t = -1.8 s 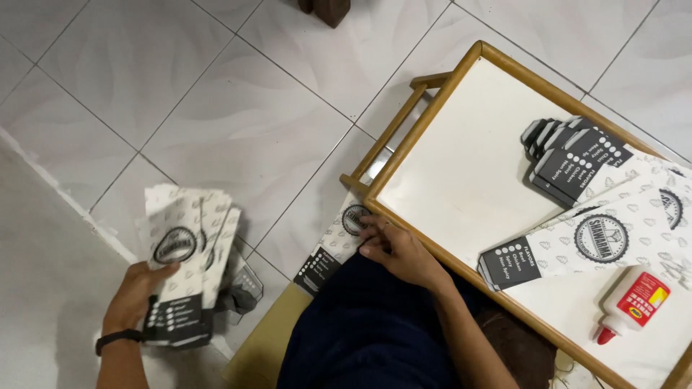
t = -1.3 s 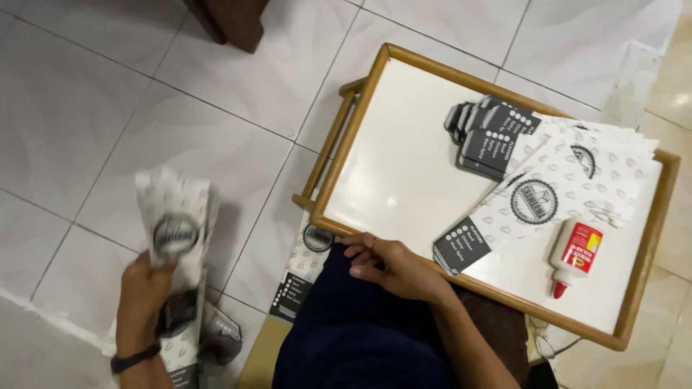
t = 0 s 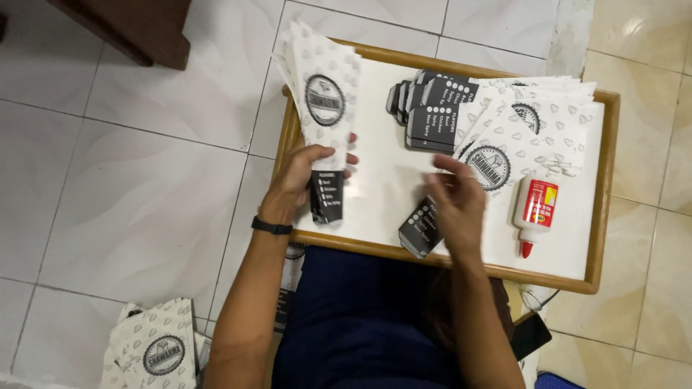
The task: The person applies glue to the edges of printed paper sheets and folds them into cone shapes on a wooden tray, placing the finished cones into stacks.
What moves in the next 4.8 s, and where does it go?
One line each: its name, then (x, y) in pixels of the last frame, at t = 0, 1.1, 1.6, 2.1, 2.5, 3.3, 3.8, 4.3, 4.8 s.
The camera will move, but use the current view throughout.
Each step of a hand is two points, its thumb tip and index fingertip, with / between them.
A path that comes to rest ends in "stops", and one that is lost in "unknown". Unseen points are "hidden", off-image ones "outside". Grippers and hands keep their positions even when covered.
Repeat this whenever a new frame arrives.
stack of shawarma wrappers: (322, 119) (350, 138) (350, 138) hidden hidden hidden hidden hidden hidden
stack of shawarma wrappers: (479, 176) (463, 177) (431, 179) (344, 126) (338, 120) (334, 130) stops
white glue bottle with red cap: (535, 211) (535, 211) (535, 211) (535, 211) (555, 209) (612, 233) (531, 231) (528, 226) (525, 228)
single shawarma wrapper: hidden hidden hidden hidden hidden (477, 187) (446, 209) stops
left hand: (341, 147)/(340, 132) (428, 195)/(431, 178) (422, 207)/(418, 180) (358, 148)/(342, 123) (372, 149)/(354, 121) (435, 206)/(440, 200) (374, 248)/(383, 243) (243, 309)/(217, 299) (241, 356)/(241, 368)
right hand: (425, 178)/(434, 157) (459, 201)/(487, 176) (441, 200)/(459, 179) (536, 204)/(566, 196) (541, 205)/(554, 209) (606, 239)/(605, 247) (541, 226)/(522, 213) (539, 225)/(522, 211) (535, 224)/(522, 212)

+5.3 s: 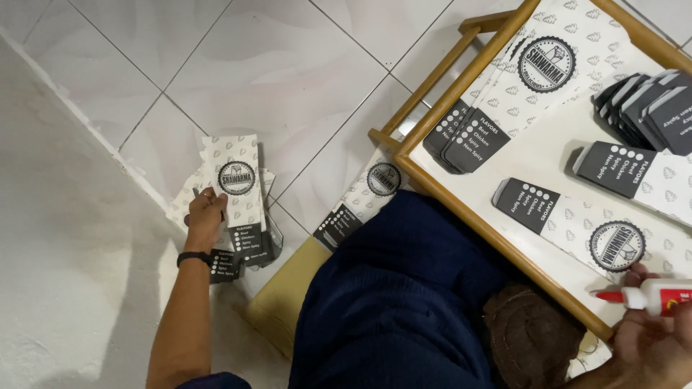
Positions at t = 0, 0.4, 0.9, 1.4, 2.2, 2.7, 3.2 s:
single shawarma wrapper: (240, 197) (223, 219) hidden hidden hidden hidden hidden
pile of shawarma wrappers: (220, 232) (220, 232) (235, 217) (254, 220) (328, 234) (238, 243) (255, 271)
left hand: (224, 196)/(211, 207) (208, 225)/(188, 202) (226, 220)/(201, 224) (246, 217)/(209, 214) (320, 254)/(311, 223) (249, 250)/(219, 243) (267, 278)/(267, 268)
right hand: (686, 302)/(664, 281) (688, 304)/(669, 281) outside/(674, 281) (689, 293)/(687, 276) (680, 295)/(653, 273) (683, 292)/(653, 270) (685, 300)/(659, 270)

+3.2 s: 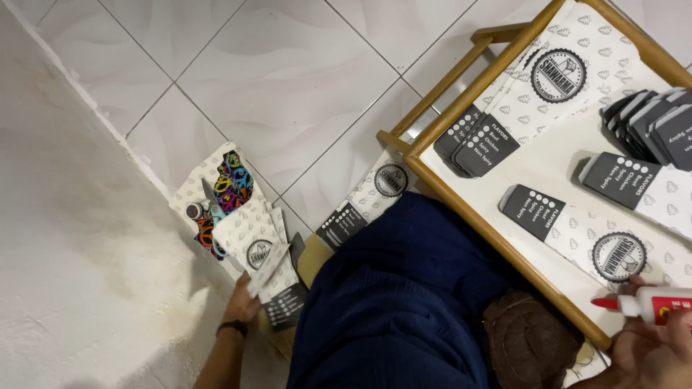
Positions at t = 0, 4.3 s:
pile of shawarma wrappers: (262, 261) (249, 267)
left hand: (269, 272)/(269, 262) (259, 237)/(250, 222)

